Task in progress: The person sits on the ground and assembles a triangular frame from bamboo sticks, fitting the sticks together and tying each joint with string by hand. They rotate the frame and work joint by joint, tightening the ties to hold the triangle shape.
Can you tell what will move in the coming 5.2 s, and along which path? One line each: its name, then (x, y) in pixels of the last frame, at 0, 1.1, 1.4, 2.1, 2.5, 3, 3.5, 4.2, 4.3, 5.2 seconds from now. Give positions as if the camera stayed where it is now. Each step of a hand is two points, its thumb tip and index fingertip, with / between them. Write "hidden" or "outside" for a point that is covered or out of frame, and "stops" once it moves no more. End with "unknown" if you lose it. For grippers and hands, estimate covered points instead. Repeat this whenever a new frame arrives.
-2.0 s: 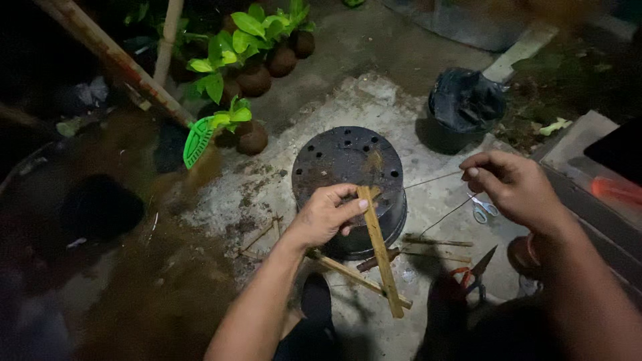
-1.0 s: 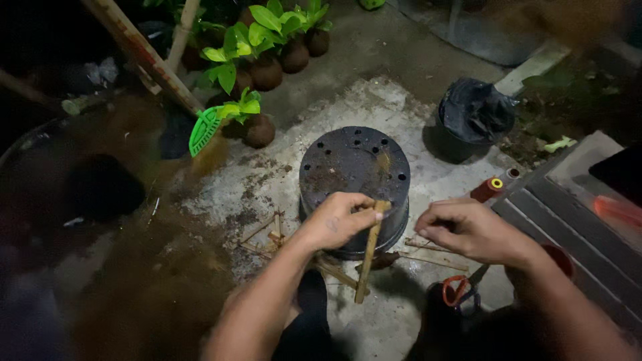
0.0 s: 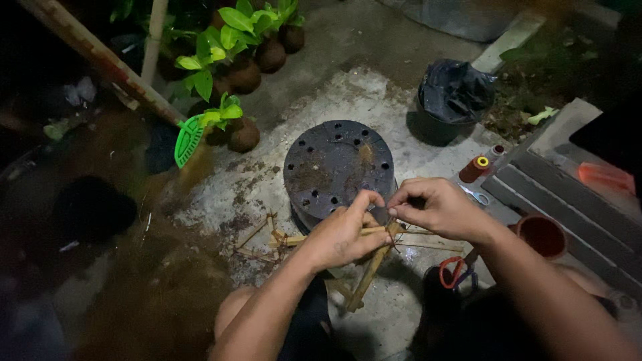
large triangular bamboo frame: (369, 269) (363, 266) (346, 240) (384, 276) (379, 274) (358, 247) (375, 245) (385, 257) (386, 252) (399, 245)
left hand: (387, 239)/(379, 207) (371, 240)/(366, 231) (349, 207)/(345, 202) (407, 253)/(403, 244) (399, 250)/(392, 242) (371, 215)/(360, 211) (380, 202)/(372, 202) (385, 213)/(375, 211) (382, 207)/(373, 206) (389, 205)/(378, 203)
right hand: (395, 213)/(393, 211) (387, 223)/(382, 224) (389, 225)/(385, 221) (408, 226)/(407, 223) (391, 225)/(389, 225) (381, 216)/(381, 218) (408, 211)/(406, 204) (395, 210)/(387, 208) (404, 208)/(392, 202) (395, 222)/(392, 222)

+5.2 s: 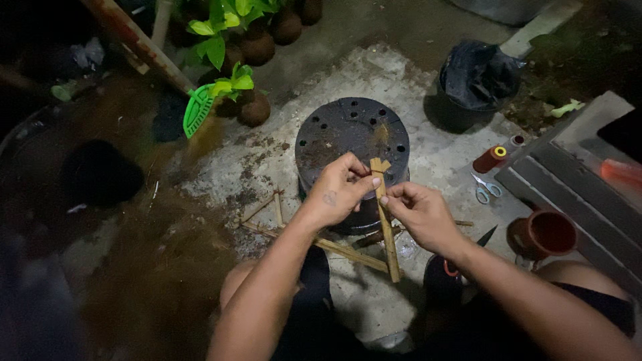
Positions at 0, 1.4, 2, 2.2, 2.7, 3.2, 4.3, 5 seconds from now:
large triangular bamboo frame: (386, 226) (366, 226) (378, 265) (384, 271) (356, 245) (348, 245) (351, 242) (368, 239)
left hand: (378, 180)/(367, 178) (371, 181)/(361, 180) (399, 238)/(390, 231) (399, 240)/(391, 233) (364, 207)/(356, 199) (367, 216)/(361, 205) (379, 236)/(374, 197) (379, 221)/(371, 207)
right hand: (385, 201)/(383, 201) (390, 211)/(386, 211) (402, 213)/(400, 208) (393, 205)/(394, 204) (378, 207)/(374, 212) (391, 230)/(384, 220) (382, 211)/(381, 215) (383, 195)/(380, 199)

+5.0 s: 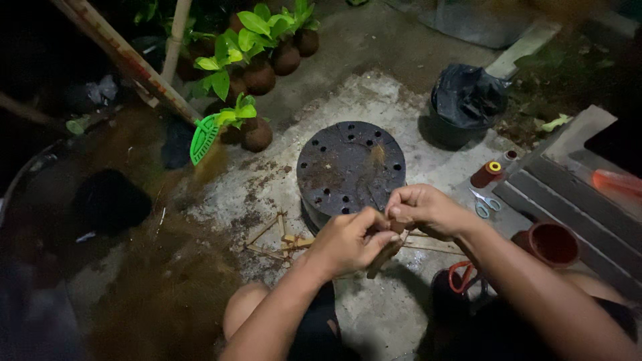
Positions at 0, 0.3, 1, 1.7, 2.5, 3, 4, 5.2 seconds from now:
large triangular bamboo frame: (381, 256) (381, 258) (354, 242) (378, 287) (347, 280) (365, 286) (376, 271) (356, 273)
left hand: (392, 237)/(383, 223) (389, 237)/(385, 233) (360, 204)/(346, 206) (391, 265)/(375, 261) (374, 246)/(361, 241) (376, 251)/(363, 250) (378, 232)/(365, 233) (359, 231)/(345, 232)
right hand: (394, 211)/(391, 216) (398, 210)/(394, 212) (394, 226)/(395, 224) (380, 225)/(378, 226) (390, 252)/(384, 242) (379, 235)/(375, 234) (377, 235)/(373, 239) (388, 261)/(386, 256)

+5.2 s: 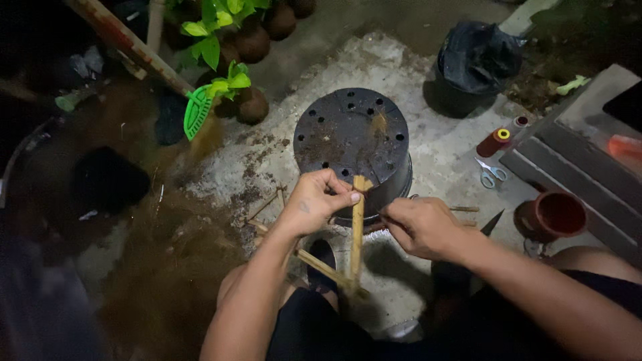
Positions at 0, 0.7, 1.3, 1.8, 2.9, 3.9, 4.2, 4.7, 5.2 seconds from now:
large triangular bamboo frame: (356, 238) (361, 266) (355, 247) (363, 233) (383, 225) (394, 214) (388, 205) (362, 184) (339, 185)
stick wound with brown string: (372, 228) (372, 228) (372, 228) (372, 228) (362, 219) (394, 222) (406, 209) (482, 158) (549, 162)
left hand: (359, 194)/(345, 196) (389, 247)/(381, 235) (370, 212)/(358, 208) (367, 204)/(356, 204) (374, 187)/(363, 189) (391, 171)/(381, 175) (387, 166)/(377, 171) (354, 151)/(345, 155) (333, 154)/(322, 158)
right hand: (390, 225)/(388, 219) (385, 228)/(386, 221) (370, 208)/(367, 207) (379, 193)/(374, 193) (396, 227)/(392, 214) (382, 222)/(399, 170) (403, 210)/(401, 189) (462, 177)/(463, 171) (543, 175)/(539, 166)

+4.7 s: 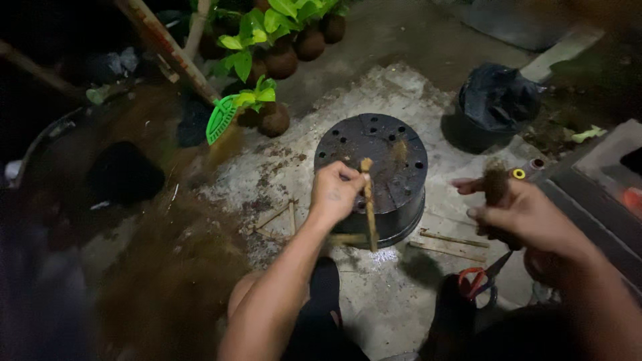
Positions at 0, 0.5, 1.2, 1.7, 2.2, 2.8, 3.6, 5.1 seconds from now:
large triangular bamboo frame: (370, 209) (348, 207) (368, 248) (378, 263) (396, 288) (392, 300) (402, 299) (404, 238)
stick wound with brown string: (498, 201) (566, 214) (459, 182) (423, 235) (453, 219) (476, 213) (480, 203) (392, 213)
left hand: (366, 175)/(356, 178) (345, 175)/(334, 178) (370, 215)/(360, 212) (387, 225)/(375, 224) (400, 236)/(390, 234) (396, 262)/(388, 258) (400, 257)/(395, 253) (383, 194)/(372, 194)
right hand: (472, 213)/(473, 207) (555, 222)/(551, 212) (432, 193)/(433, 176) (418, 249)/(416, 237) (428, 229)/(430, 224) (451, 230)/(450, 223) (445, 222)/(448, 218) (416, 201)/(420, 188)

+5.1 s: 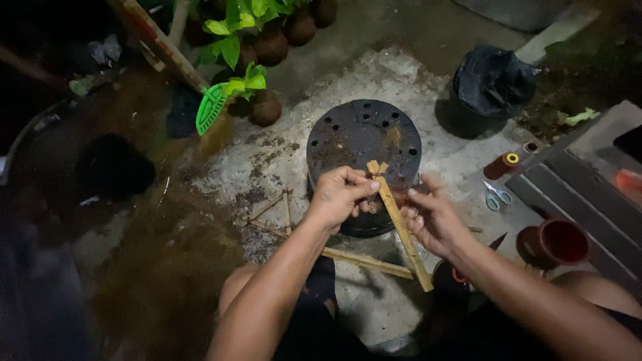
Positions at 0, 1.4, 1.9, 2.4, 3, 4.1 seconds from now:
large triangular bamboo frame: (399, 229) (382, 207) (356, 173) (378, 214) (382, 227) (388, 265)
stick wound with brown string: (386, 204) (384, 210) (454, 227) (470, 178) (414, 212) (441, 200)
left hand: (377, 184)/(366, 184) (372, 171)/(364, 176) (340, 145)/(334, 154) (371, 182)/(362, 187) (379, 190)/(370, 192) (387, 232)/(380, 229)
right hand: (411, 190)/(415, 177) (393, 195)/(389, 186) (453, 210)/(435, 214) (445, 189)/(439, 158) (396, 220)/(405, 217) (415, 204)/(430, 204)

